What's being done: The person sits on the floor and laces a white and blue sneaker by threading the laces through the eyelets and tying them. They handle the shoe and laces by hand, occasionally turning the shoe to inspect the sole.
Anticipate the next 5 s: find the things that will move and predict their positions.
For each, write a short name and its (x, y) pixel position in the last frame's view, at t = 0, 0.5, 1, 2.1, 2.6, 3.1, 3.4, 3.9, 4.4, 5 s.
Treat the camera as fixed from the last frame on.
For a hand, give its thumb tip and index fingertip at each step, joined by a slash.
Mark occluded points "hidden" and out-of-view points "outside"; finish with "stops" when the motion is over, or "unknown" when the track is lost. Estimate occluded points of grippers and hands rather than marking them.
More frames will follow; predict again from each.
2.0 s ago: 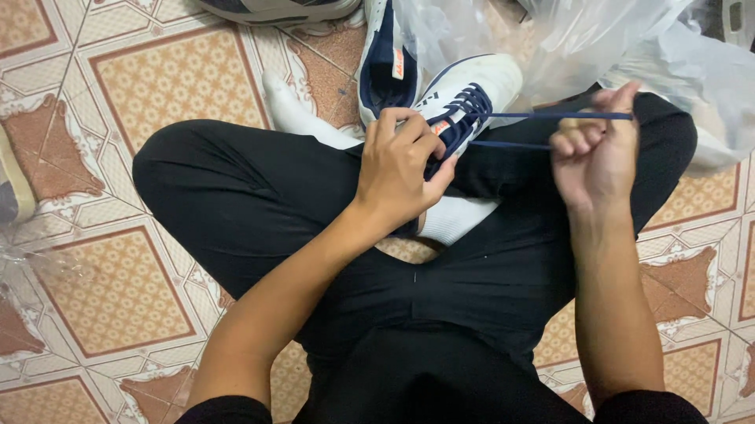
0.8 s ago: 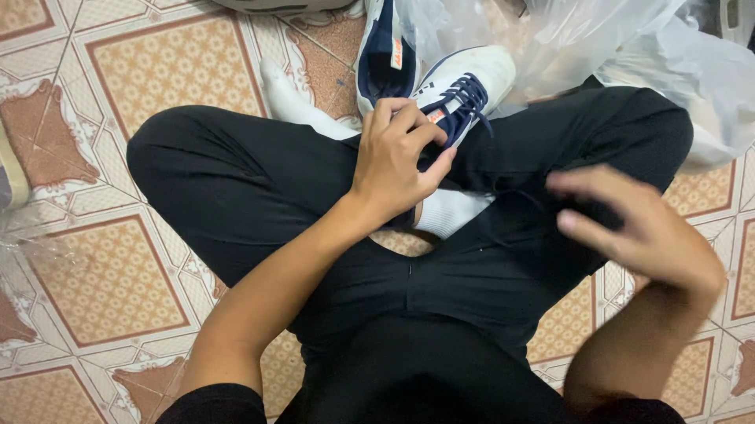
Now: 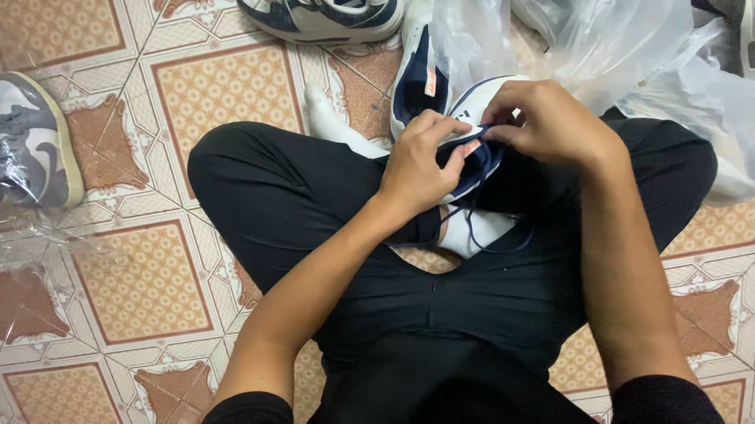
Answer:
white and navy sneaker: (474, 130) (489, 137) (494, 135) (503, 133) (501, 133) (499, 133) (492, 130) (487, 129) (484, 126) (480, 131)
navy shoelace: (486, 130) (505, 158) (511, 137) (548, 130) (564, 131) (568, 137) (574, 141) (488, 143) (488, 143) (494, 129)
left hand: (461, 153)/(470, 132) (482, 177)/(493, 165) (473, 171)/(487, 163) (470, 171)/(492, 161) (470, 171)/(493, 161) (469, 170)/(491, 164) (461, 165)/(481, 154) (454, 152)/(472, 130) (454, 151)/(473, 129) (453, 146)/(467, 127)
right hand: (488, 134)/(490, 125) (508, 159)/(504, 155) (525, 126)/(527, 125) (628, 70)/(608, 119) (677, 57)/(654, 106) (725, 76)/(694, 116) (752, 118)/(737, 127) outside/(392, 398) (504, 149)/(507, 144) (504, 157)/(501, 125)

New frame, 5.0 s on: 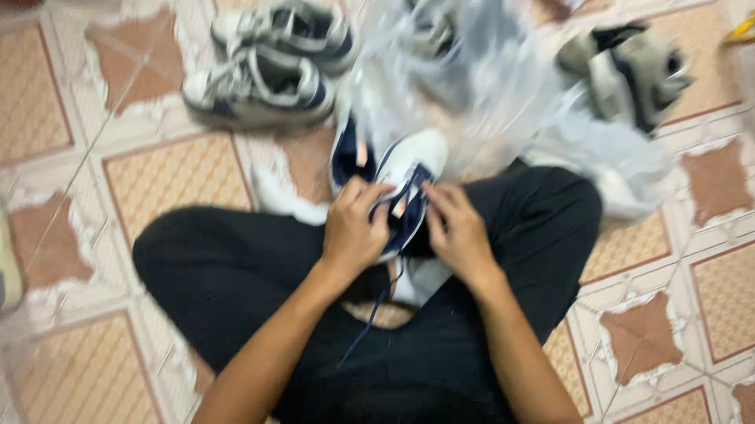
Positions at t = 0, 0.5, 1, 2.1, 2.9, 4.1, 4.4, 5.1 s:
navy shoelace: (415, 188) (423, 186) (432, 190) (424, 186) (447, 184) (486, 190) (485, 187) (437, 194)
left hand: (385, 206)/(393, 189) (387, 211)/(396, 192) (375, 204)/(386, 187) (383, 209)/(395, 191) (384, 211)/(400, 194) (384, 212)/(400, 194) (379, 210)/(391, 190) (389, 218)/(397, 212)
right hand: (430, 210)/(422, 183) (433, 201)/(426, 200) (454, 226)/(455, 226) (435, 193)/(432, 190) (475, 172)/(482, 171) (594, 160)/(567, 165) (580, 160)/(593, 179) (478, 224)/(484, 190)

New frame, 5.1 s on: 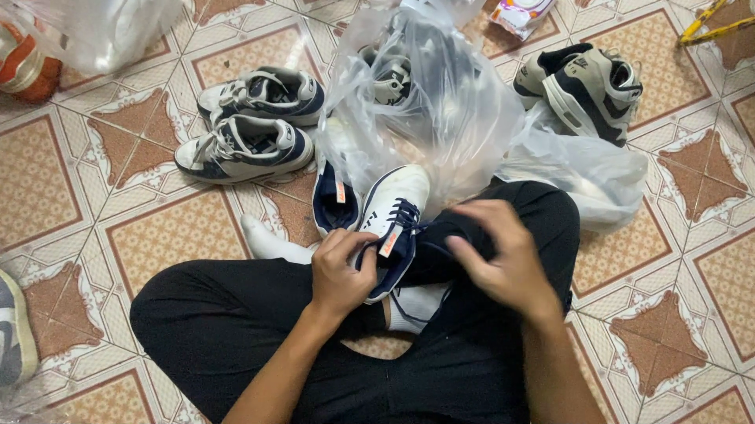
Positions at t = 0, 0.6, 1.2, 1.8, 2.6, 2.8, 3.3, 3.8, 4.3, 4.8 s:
white and navy sneaker: (392, 226) (398, 227) (401, 227) (403, 226) (412, 230) (416, 232) (415, 231) (416, 232) (421, 236) (408, 231)
navy shoelace: (409, 219) (411, 218) (415, 215) (417, 216) (436, 218) (451, 220) (460, 224) (479, 216) (500, 209) (461, 231)
left hand: (371, 248)/(376, 241) (387, 255)/(389, 262) (385, 251)/(384, 260) (390, 256)/(387, 263) (397, 265)/(404, 262) (402, 268)/(408, 266) (405, 268)/(411, 267) (408, 266)/(411, 265) (426, 282)/(425, 283) (391, 263)/(399, 242)
right hand: (453, 242)/(452, 210) (417, 230)/(411, 227) (428, 217)/(421, 214) (415, 211)/(424, 204) (429, 196)/(458, 191) (505, 156)/(502, 193) (511, 163)/(524, 193) (582, 148)/(574, 181) (578, 96)/(580, 130) unknown

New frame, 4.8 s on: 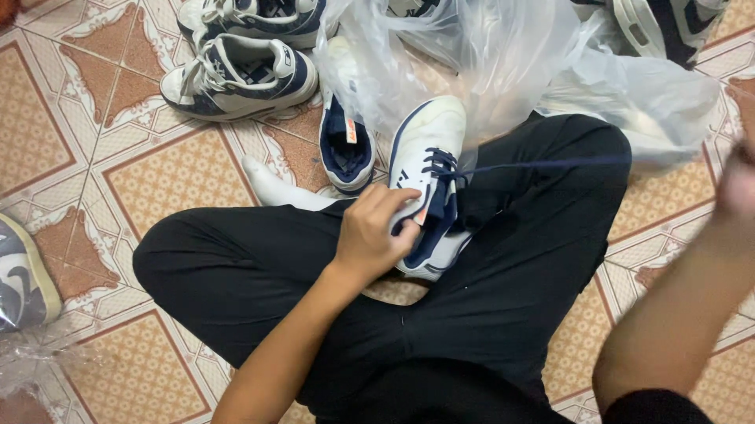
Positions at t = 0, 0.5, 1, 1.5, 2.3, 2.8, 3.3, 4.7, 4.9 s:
white and navy sneaker: (427, 183) (414, 180) (413, 185) (411, 183) (404, 185) (408, 187) (413, 184) (422, 186) (431, 186)
navy shoelace: (489, 184) (444, 207) (418, 171) (418, 171) (418, 171) (411, 173) (417, 165) (444, 156) (478, 160)
left hand: (407, 218)/(417, 196) (396, 213)/(402, 186) (408, 222)/(415, 193) (410, 225)/(418, 195) (402, 224)/(406, 184) (405, 227)/(415, 192) (401, 228)/(417, 195) (412, 226)/(423, 200) (413, 232)/(433, 199)

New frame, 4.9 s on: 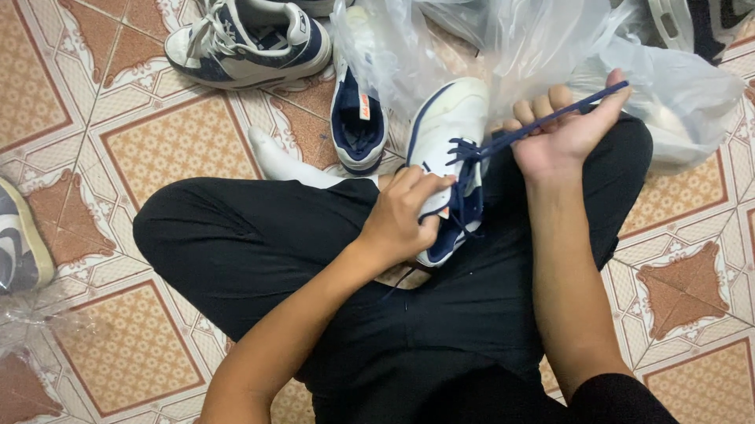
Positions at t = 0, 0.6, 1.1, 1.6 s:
navy shoelace: (501, 141) (517, 139) (526, 140) (532, 147)
right hand: (628, 78)/(567, 122) (659, 77)/(604, 112) (710, 78)/(649, 115) (718, 61)/(674, 113)

